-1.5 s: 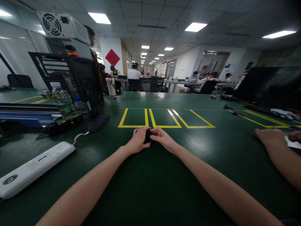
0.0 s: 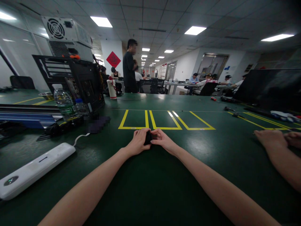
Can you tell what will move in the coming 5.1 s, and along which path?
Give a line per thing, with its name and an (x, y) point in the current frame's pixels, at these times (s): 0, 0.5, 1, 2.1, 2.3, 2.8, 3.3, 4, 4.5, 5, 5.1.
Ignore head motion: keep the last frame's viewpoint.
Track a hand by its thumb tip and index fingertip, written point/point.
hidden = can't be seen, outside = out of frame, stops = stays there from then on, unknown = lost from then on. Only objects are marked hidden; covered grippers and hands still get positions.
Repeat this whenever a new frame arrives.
black computer mouse: (148, 138) (148, 137) (148, 138) (148, 137) (148, 137) (147, 136) (144, 136) (122, 181) (91, 183) (59, 185) (100, 162)
left hand: (150, 144)/(152, 132) (150, 144)/(152, 132) (150, 144)/(152, 131) (150, 144)/(152, 132) (150, 144)/(152, 132) (150, 143)/(150, 131) (150, 142)/(146, 130) (118, 197)/(128, 168) unknown
right hand: (152, 141)/(152, 134) (152, 140)/(152, 133) (152, 139)/(151, 132) (152, 138)/(152, 133) (152, 138)/(151, 132) (155, 138)/(153, 133) (157, 143)/(156, 135) (129, 201)/(125, 169) (85, 210)/(96, 170) (156, 138)/(156, 136) (155, 139)/(154, 137)

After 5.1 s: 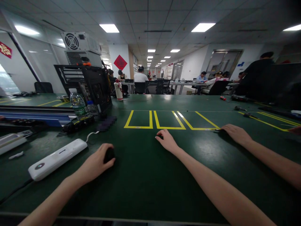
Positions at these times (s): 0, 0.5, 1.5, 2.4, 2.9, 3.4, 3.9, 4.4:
black computer mouse: (108, 155) (154, 135) (152, 138) stops
left hand: (114, 158)/(114, 148) (157, 140)/(158, 131) (156, 145)/(156, 131) stops

